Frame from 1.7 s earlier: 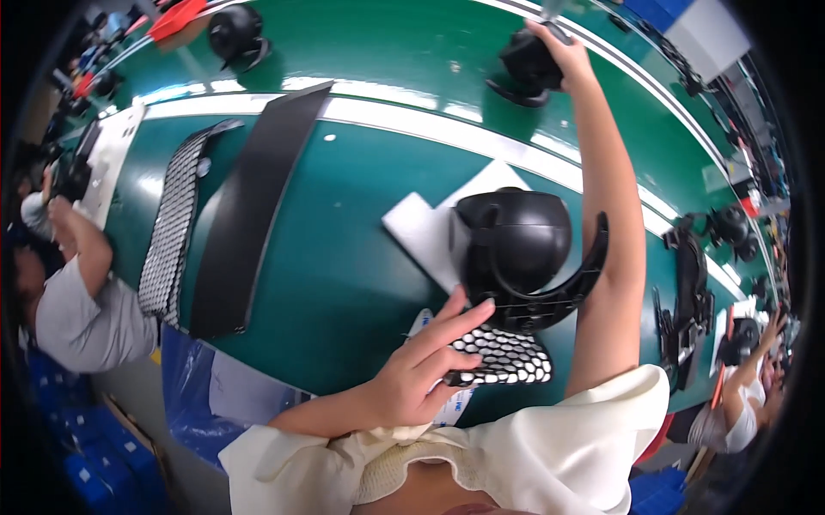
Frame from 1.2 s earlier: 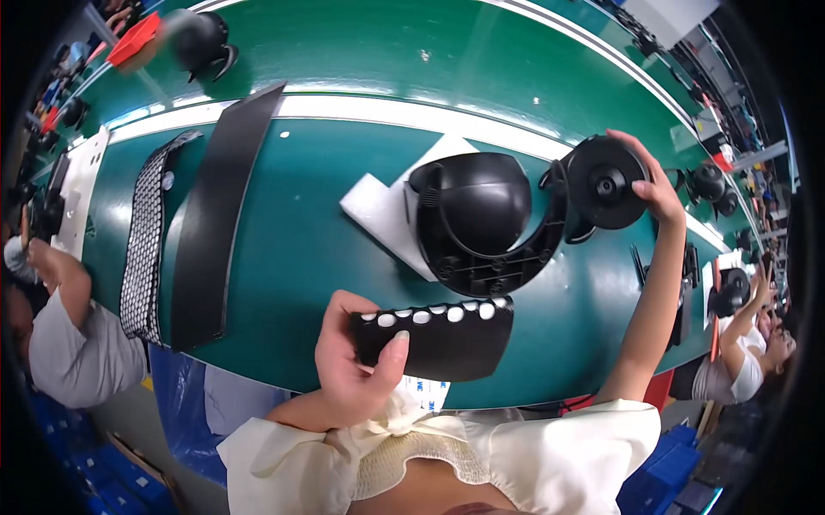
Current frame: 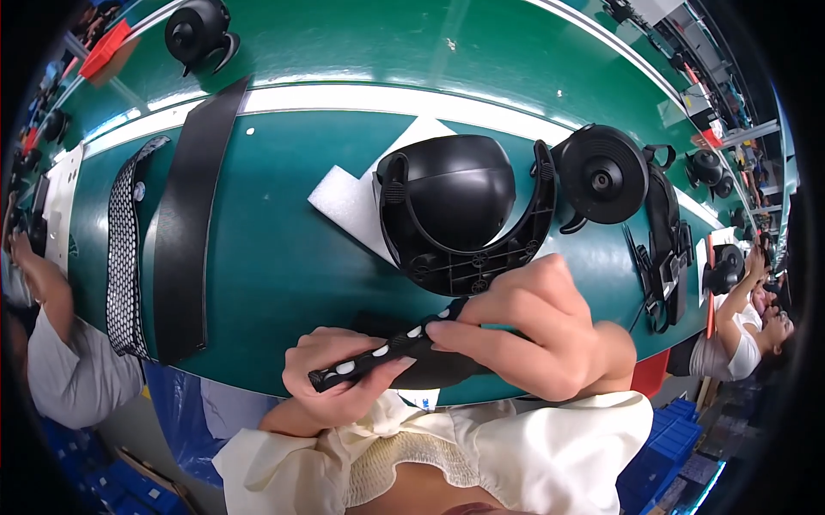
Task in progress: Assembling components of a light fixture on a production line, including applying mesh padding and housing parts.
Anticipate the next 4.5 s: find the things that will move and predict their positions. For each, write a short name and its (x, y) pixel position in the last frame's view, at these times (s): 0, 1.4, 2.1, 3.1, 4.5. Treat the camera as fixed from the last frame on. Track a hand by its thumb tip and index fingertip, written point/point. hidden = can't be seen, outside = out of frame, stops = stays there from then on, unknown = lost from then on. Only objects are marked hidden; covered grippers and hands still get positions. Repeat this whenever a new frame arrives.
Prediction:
black adhesive pad sheet with white dots: (400, 350) (404, 343) (442, 363) (438, 367) (442, 350)
left hand: (402, 356)/(387, 343) (409, 340)/(403, 324) (422, 397)/(444, 381) (417, 396)/(442, 379) (417, 369)/(423, 353)
right hand: (466, 349)/(451, 326) (480, 345)/(455, 319) (460, 283)/(470, 208) (461, 297)/(445, 287) (494, 261)/(498, 272)

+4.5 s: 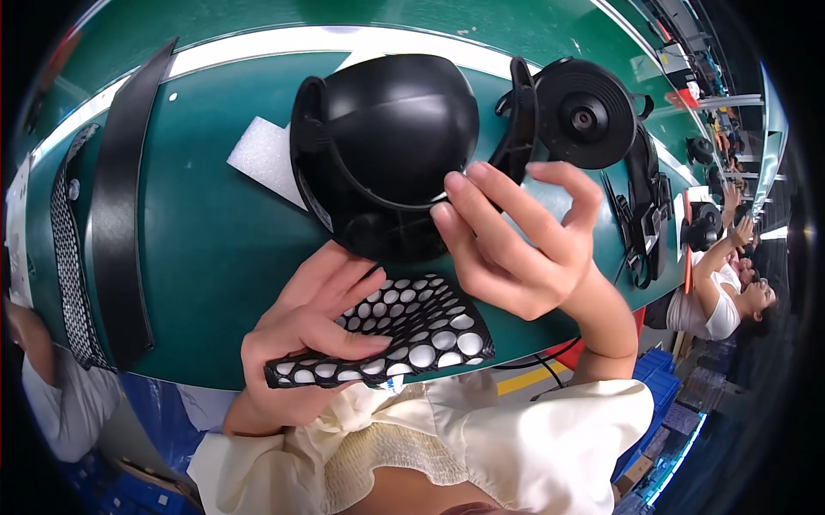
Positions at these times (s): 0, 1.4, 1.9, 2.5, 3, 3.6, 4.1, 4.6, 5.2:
black round fixture housing with crescent base: (393, 152) (399, 155) (404, 155) (408, 157) (407, 154) (412, 149) (436, 144) (430, 144) (424, 144)
black adhesive pad sheet with white dots: (400, 335) (444, 322) (444, 331) (438, 331) (427, 341) (431, 333) (434, 327) (426, 323) (427, 322)
left hand: (372, 359)/(376, 343) (416, 368)/(424, 342) (405, 375)/(410, 353) (398, 370)/(403, 344) (393, 370)/(398, 345) unknown
right hand: (458, 217)/(464, 230) (496, 271)/(515, 211) (479, 233)/(489, 173) (463, 245)/(458, 206) (462, 266)/(433, 278) (516, 195)/(518, 182) (517, 192)/(522, 181) (493, 203)/(511, 177) (502, 175)/(507, 181)

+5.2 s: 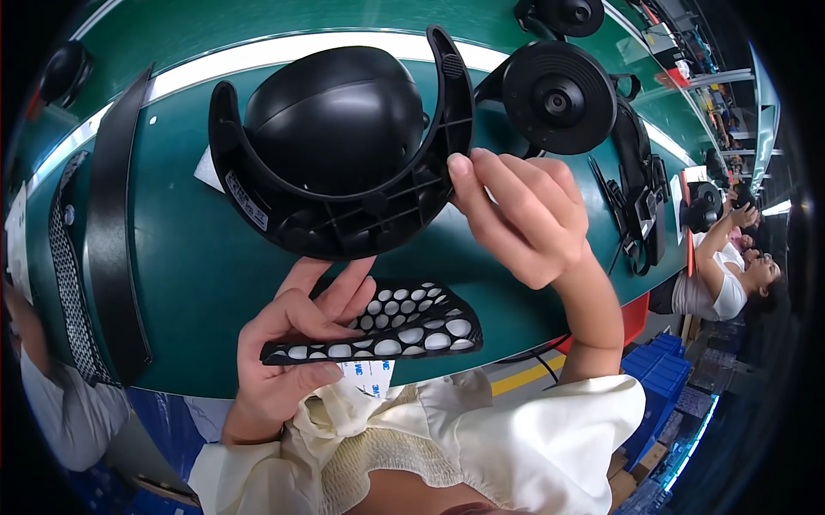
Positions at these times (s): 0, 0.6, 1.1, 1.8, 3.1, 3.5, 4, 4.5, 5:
black round fixture housing with crescent base: (338, 148) (306, 145) (280, 160) outside outside stops
black round fixture housing with crescent base: (554, 99) (554, 99) (554, 99) (554, 99) (548, 102) (375, 150) (364, 160) (380, 152) (359, 129)
black adhesive pad sheet with white dots: (393, 327) (381, 322) (374, 332) (397, 344) (378, 340) (359, 326) (317, 295) (383, 298) (359, 320)
left hand: (341, 364)/(343, 336) (343, 354)/(338, 325) (347, 353)/(344, 323) (398, 367)/(385, 357) (360, 376)/(356, 338) (324, 357)/(326, 331) (269, 298)/(285, 252) (324, 303)/(342, 251) (375, 321)/(359, 300)
right hand: (466, 169)/(470, 175) (438, 181)/(417, 148) (422, 186)/(390, 181) outside (582, 97)/(581, 58) (409, 38)/(360, 81) (407, 79)/(379, 126) (521, 140)/(476, 162) (407, 321)/(400, 272)

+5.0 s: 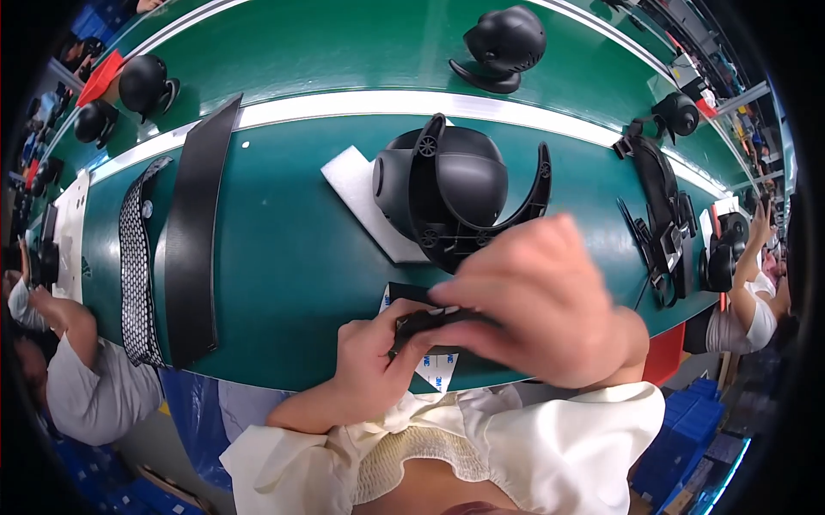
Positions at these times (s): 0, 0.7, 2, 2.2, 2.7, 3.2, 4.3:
black round fixture housing with crescent base: (449, 191) (449, 191) (436, 188) (438, 189) (467, 190) (473, 190) (464, 190)
black adhesive pad sheet with white dots: (432, 319) (439, 325) (462, 310) (464, 306) (462, 305) (465, 310) (441, 323)
left hand: (440, 325)/(429, 309) (456, 339)/(442, 319) (414, 326)/(439, 299) (413, 320)/(436, 297) (405, 321)/(423, 306) (412, 323)/(409, 314) (434, 332)/(431, 308)
right hand: (467, 320)/(469, 283) (450, 332)/(458, 295) (453, 170)/(419, 137) (472, 196)/(442, 130) (557, 179)/(549, 173) (553, 196)/(554, 179) (483, 320)/(490, 296)

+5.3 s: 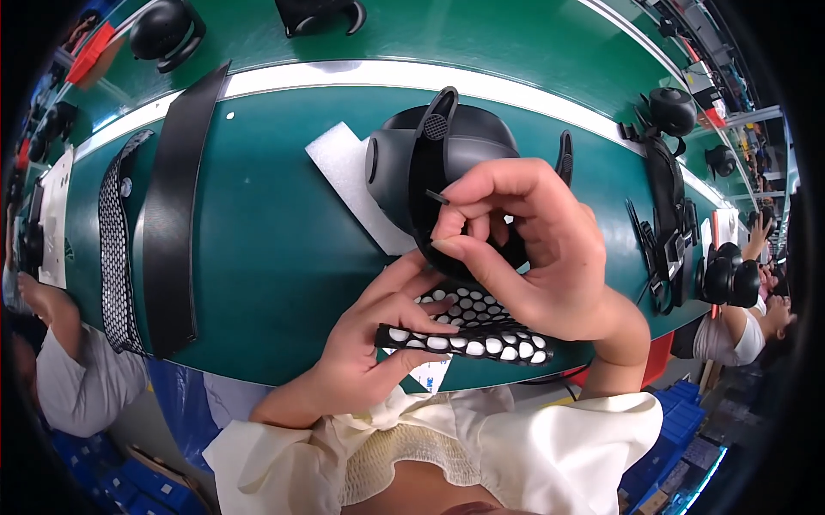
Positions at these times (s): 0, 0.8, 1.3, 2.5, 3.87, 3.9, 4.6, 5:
black round fixture housing with crescent base: (445, 183) (456, 187) (465, 186) (441, 177) (455, 173) (455, 173) (455, 173) (466, 177)
black adhesive pad sheet with white dots: (467, 331) (484, 327) (485, 326) (484, 323) (426, 327) (425, 328) (446, 314) (487, 348)
left hand: (442, 354)/(453, 332) (449, 359)/(462, 332) (440, 352)/(457, 327) (447, 347)/(448, 330) (448, 346)/(427, 322) (448, 345)/(428, 322) (442, 329)/(434, 314) (466, 391)/(486, 369)
right hand: (458, 241)/(456, 187) (537, 247)/(538, 235) (517, 243)/(518, 241) (447, 238)/(474, 201) (465, 348)/(472, 322) (466, 344)/(471, 320) (511, 330)/(527, 305) (500, 276)/(513, 205)

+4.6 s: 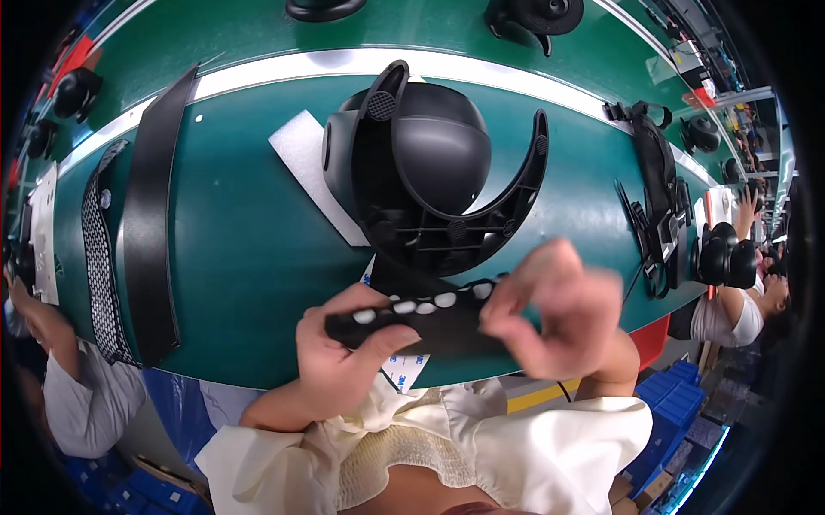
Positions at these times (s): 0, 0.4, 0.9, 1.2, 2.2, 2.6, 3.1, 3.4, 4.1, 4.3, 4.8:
black round fixture housing with crescent base: (423, 171) (426, 170) (424, 170) (424, 168) (427, 171) (425, 173) (424, 174) (421, 178) (423, 192) (439, 103) outside
black adhesive pad sheet with white dots: (419, 315) (464, 351) (460, 356) (456, 357) (470, 330) (467, 330) (461, 326) (456, 328) (460, 345) (450, 347) (440, 333)
left hand: (416, 332)/(407, 316) (444, 395)/(463, 375) (435, 394)/(456, 371) (423, 386)/(445, 366) (441, 366)/(451, 335) (444, 364)/(445, 328) (435, 362)/(437, 327) (433, 366)/(426, 333) (431, 381)/(435, 351) (429, 390)/(432, 364) (415, 369)/(420, 355)
right hand: (488, 333)/(502, 311) (475, 276)/(484, 199) (469, 270)/(479, 221) (459, 293)/(450, 289) (521, 239)/(517, 224) (516, 248)/(521, 230) (515, 241)/(523, 212) (486, 243)/(466, 208) (477, 243)/(468, 235) (493, 118)/(483, 136) (430, 15)/(445, 13)

